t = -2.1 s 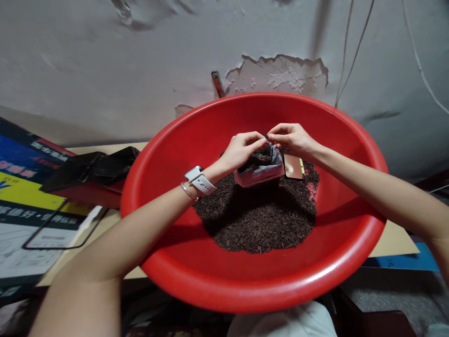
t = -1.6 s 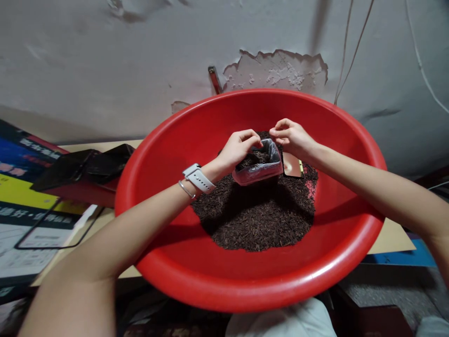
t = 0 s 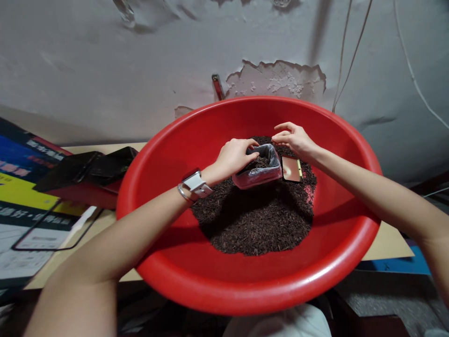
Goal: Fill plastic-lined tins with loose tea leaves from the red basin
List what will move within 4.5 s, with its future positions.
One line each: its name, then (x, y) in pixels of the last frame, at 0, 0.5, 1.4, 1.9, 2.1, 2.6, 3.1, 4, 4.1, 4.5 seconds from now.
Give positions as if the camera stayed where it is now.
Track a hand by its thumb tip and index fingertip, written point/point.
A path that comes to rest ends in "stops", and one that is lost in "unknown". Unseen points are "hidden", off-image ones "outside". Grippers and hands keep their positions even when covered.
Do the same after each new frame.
left hand: (258, 153)/(260, 151) (254, 150)/(260, 145) (265, 263)/(285, 217) (280, 231)/(284, 219) (282, 177)/(287, 171) (268, 137)/(269, 125) (293, 241)/(310, 216) (270, 241)/(286, 223) (269, 240)/(282, 226) (268, 163)/(277, 151)
right hand: (274, 140)/(275, 131) (280, 146)/(281, 142) (275, 141)/(276, 156) (277, 141)/(276, 155) (278, 141)/(277, 153) (277, 143)/(276, 155) (273, 149)/(276, 159) (325, 168)/(304, 155) (331, 166)/(304, 151) (331, 158)/(301, 150)

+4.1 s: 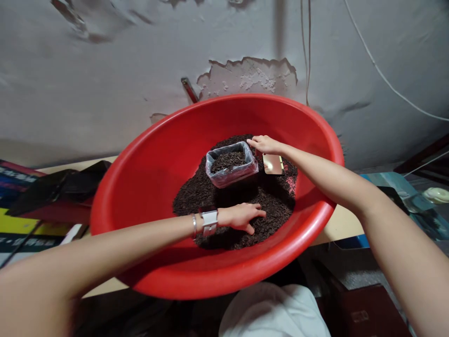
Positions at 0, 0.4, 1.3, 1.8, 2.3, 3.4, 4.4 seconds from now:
left hand: (252, 233)/(266, 218) (236, 160)/(246, 147) (238, 162)/(246, 157) (231, 165)/(235, 163) (245, 251)/(260, 212) (232, 146)/(236, 130) (243, 157)/(248, 150)
right hand: (280, 156)/(259, 145) (280, 149)/(259, 144) (245, 144)/(251, 154) (245, 141)/(250, 151) (244, 143)/(251, 152) (286, 156)/(263, 144) (251, 134)/(253, 144)

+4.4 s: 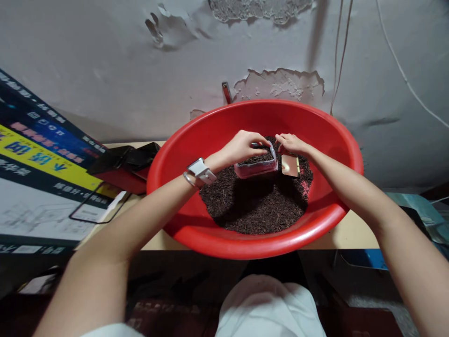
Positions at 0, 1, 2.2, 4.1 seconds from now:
clear plastic liner bag: (256, 164) (256, 164) (251, 153) (243, 138)
left hand: (267, 153)/(272, 149) (274, 205)/(285, 200) (240, 145)/(232, 148) (216, 136)/(217, 138)
right hand: (275, 136)/(275, 144) (275, 137)/(277, 146) (270, 140)/(269, 139) (277, 129)/(277, 123)

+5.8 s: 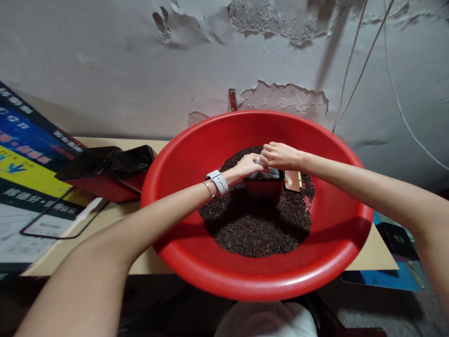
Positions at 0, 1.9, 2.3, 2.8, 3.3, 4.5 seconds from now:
black and gold tin lid: (293, 181) (264, 171) (265, 167) stops
left hand: (270, 170)/(267, 169) (256, 165)/(251, 161) (257, 158)/(253, 164) (255, 158)/(252, 165) (254, 157)/(253, 164) (258, 171)/(256, 178)
right hand: (266, 162)/(262, 164) (272, 149)/(274, 153) (275, 149)/(274, 158) (274, 147)/(274, 156) (264, 150)/(268, 158) (284, 173)/(278, 164)

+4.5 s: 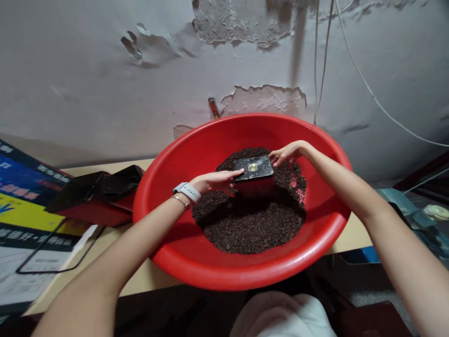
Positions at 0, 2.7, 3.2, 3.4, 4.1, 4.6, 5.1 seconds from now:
red rectangular tea tin: (254, 183) outside hidden hidden hidden hidden hidden
red rectangular tea tin: (124, 189) (124, 189) (142, 203) (147, 196) (72, 168) (254, 174) (259, 185)
black and gold tin lid: (122, 181) (122, 181) (120, 183) (119, 184) (30, 101) (251, 168) (251, 181)
left hand: (246, 172)/(246, 179) outside (80, 196)/(99, 184) (122, 196)/(134, 187) (9, 105)/(10, 93) (245, 188)/(241, 172) (248, 196)/(246, 187)

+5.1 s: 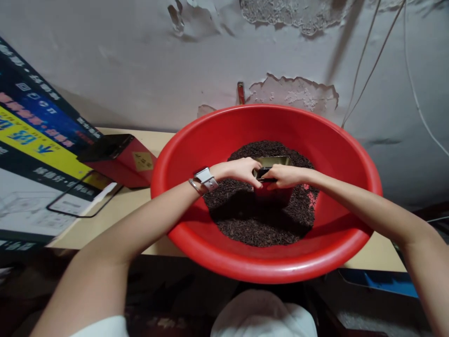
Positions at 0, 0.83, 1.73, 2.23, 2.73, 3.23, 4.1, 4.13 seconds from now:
black and gold tin lid: (265, 173) (267, 175) (300, 161) (303, 186) stops
clear plastic liner bag: hidden hidden (271, 173) (271, 168) (283, 167) (275, 163) (272, 170) (272, 170)
left hand: (260, 187)/(258, 179) (259, 191)/(262, 174) (266, 167)/(260, 160) (266, 146)/(268, 152) (267, 176)/(263, 175) (260, 151)/(261, 152) (253, 183)/(259, 171) (253, 184)/(258, 174)
right hand: (268, 189)/(265, 187) (262, 174)/(269, 177) (296, 164)/(298, 162) (276, 163)/(271, 162) (292, 154)/(298, 153) (297, 155)/(290, 155) (290, 175)/(285, 172) (289, 174)/(285, 171)

